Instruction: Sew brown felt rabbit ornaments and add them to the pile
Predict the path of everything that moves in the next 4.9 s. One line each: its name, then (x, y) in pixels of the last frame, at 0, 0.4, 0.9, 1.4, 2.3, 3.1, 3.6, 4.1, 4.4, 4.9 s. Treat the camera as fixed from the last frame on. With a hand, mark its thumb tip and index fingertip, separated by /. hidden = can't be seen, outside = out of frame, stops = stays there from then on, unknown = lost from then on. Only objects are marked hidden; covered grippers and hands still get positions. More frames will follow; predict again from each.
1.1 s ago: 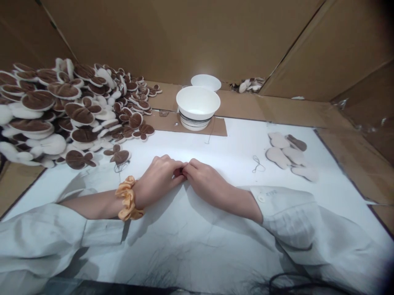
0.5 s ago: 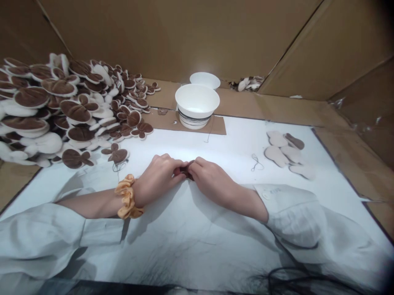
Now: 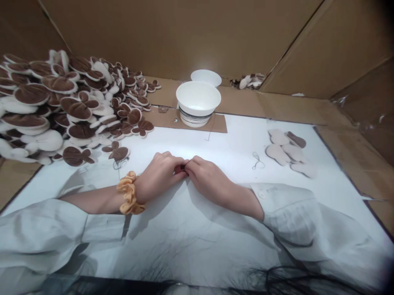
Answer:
brown and white felt rabbit: (185, 167) (190, 168) (190, 166) (191, 167) (196, 167) (203, 167) (203, 169) (198, 168) stops
left hand: (185, 171)/(187, 173) (185, 171)/(189, 171) (187, 173)/(188, 173) (189, 172)/(187, 175) (193, 171)/(187, 171) (193, 164)/(191, 168) (193, 168)/(192, 170) (193, 170)/(196, 163) (195, 170)/(196, 166) (194, 169)/(192, 171)
right hand: (191, 169)/(187, 173) (194, 168)/(193, 173) (196, 168)/(191, 174) (195, 169)/(190, 171) (206, 165)/(205, 174) (202, 175)/(196, 163) (202, 175)/(199, 165) (206, 172)/(197, 171) (202, 171)/(195, 170) (198, 171)/(195, 174)

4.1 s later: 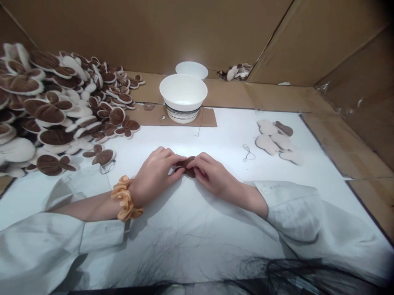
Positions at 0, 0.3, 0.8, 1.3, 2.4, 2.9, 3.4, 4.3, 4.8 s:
left hand: (184, 168)/(187, 161) (186, 168)/(187, 164) (185, 167)/(184, 170) (185, 168)/(186, 168) (188, 164)/(186, 168) (189, 163)/(186, 167) (190, 164)/(188, 166) (189, 163)/(186, 166) (187, 163)/(184, 167)
right hand: (197, 169)/(188, 170) (194, 169)/(187, 168) (189, 169)/(187, 172) (192, 168)/(189, 172) (201, 165)/(203, 173) (204, 160)/(204, 170) (194, 168)/(197, 168) (194, 163)/(194, 165) (192, 163)/(191, 166)

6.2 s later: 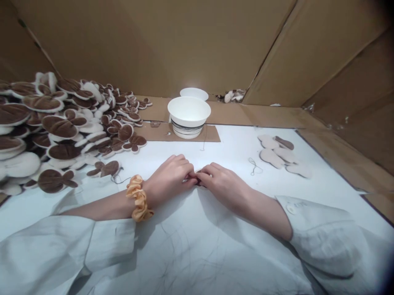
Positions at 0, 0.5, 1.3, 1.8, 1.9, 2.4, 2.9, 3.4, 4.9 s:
brown and white felt rabbit: (197, 179) (196, 180) (202, 178) (117, 205) (116, 204) (203, 162) (255, 135) (269, 131) (204, 153)
dark thread loop with small bead: (119, 177) (119, 177) (119, 177) (149, 179) (155, 179) (184, 181) (219, 185) (249, 174) (249, 174)
left hand: (196, 179)/(190, 182) (194, 178)/(189, 183) (227, 283)/(227, 261) outside/(230, 284) outside/(228, 284) (217, 249)/(217, 239) (222, 203)/(220, 183) (203, 154)/(201, 147) (191, 162)/(189, 170)
right hand: (204, 181)/(201, 184) (212, 180)/(204, 187) (207, 177)/(207, 185) (129, 203)/(121, 208) (128, 201)/(119, 206) (201, 168)/(201, 165) (255, 139)/(248, 139) (267, 137)/(258, 137) (209, 155)/(206, 160)

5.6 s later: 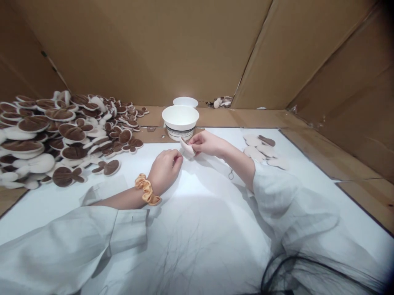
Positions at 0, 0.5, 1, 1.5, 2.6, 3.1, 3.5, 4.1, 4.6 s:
brown and white felt rabbit: (187, 149) (189, 151) (188, 156) (181, 160) (187, 142) (188, 143) (187, 144) (182, 150) (181, 148)
white bowl wrapped with dark thread: (180, 123) (180, 123) (180, 123) (180, 123) (178, 128) (174, 129) (171, 131) stops
left hand: (180, 159)/(181, 163) (179, 156)/(180, 161) (183, 157)/(184, 160) (180, 153)/(181, 158) (178, 155)/(178, 158) (179, 151)/(178, 155) (188, 155)/(188, 159) (183, 156)/(183, 158) (181, 154)/(184, 155)
right hand: (191, 151)/(189, 153) (191, 156)/(189, 156) (191, 156)/(189, 160) (186, 159)/(186, 165) (193, 143)/(190, 147) (193, 144)/(190, 148) (192, 145)/(189, 148) (185, 151)/(185, 155) (186, 151)/(185, 152)

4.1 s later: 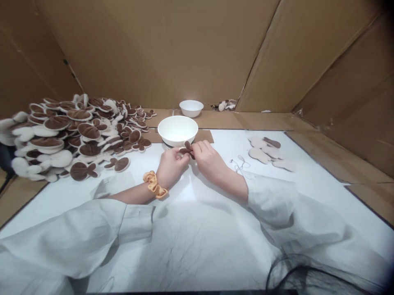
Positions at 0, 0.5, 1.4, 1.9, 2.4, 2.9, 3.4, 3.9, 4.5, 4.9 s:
brown and white felt rabbit: (188, 149) (187, 147) (192, 142) (192, 148) (188, 160) (196, 142) (192, 162) (191, 150) (196, 154) (192, 161)
left hand: (189, 155)/(189, 157) (188, 153)/(190, 154) (192, 153)/(192, 155) (188, 156)/(192, 156) (187, 149)/(189, 154) (190, 154)/(192, 156) (184, 155)/(189, 160) (195, 156)/(193, 157) (188, 161)/(189, 165) (190, 158)/(190, 162)
right hand: (192, 150)/(192, 154) (193, 150)/(191, 151) (194, 147)/(198, 146) (196, 152)/(196, 153) (194, 161)/(195, 163) (199, 147)/(204, 147) (198, 160)/(197, 163) (196, 153)/(202, 153) (198, 155)/(201, 158) (195, 166)/(198, 167)

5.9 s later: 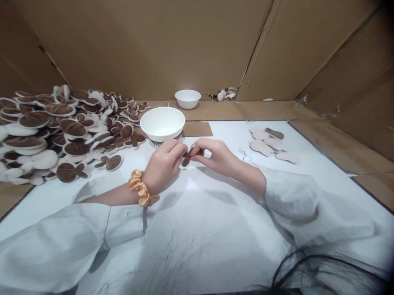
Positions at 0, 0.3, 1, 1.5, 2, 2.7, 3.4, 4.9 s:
brown and white felt rabbit: (190, 156) (189, 158) (198, 143) (193, 156) (197, 146) (203, 138) (197, 155) (200, 143)
white bowl wrapped with dark thread: (163, 127) (163, 127) (163, 127) (163, 127) (163, 127) (163, 127) (163, 127) (155, 133)
left hand: (183, 153)/(188, 159) (189, 154)/(189, 162) (190, 157)/(190, 161) (183, 151)/(187, 153) (188, 146)/(194, 142) (190, 155)/(186, 160) (189, 154)/(188, 160) (194, 150)/(194, 155)
right hand: (194, 156)/(195, 160) (192, 163)/(193, 165) (199, 148)/(208, 145) (193, 160)/(189, 153) (197, 149)/(195, 143) (200, 137)/(203, 134) (194, 159)/(198, 153) (201, 144)/(197, 142)

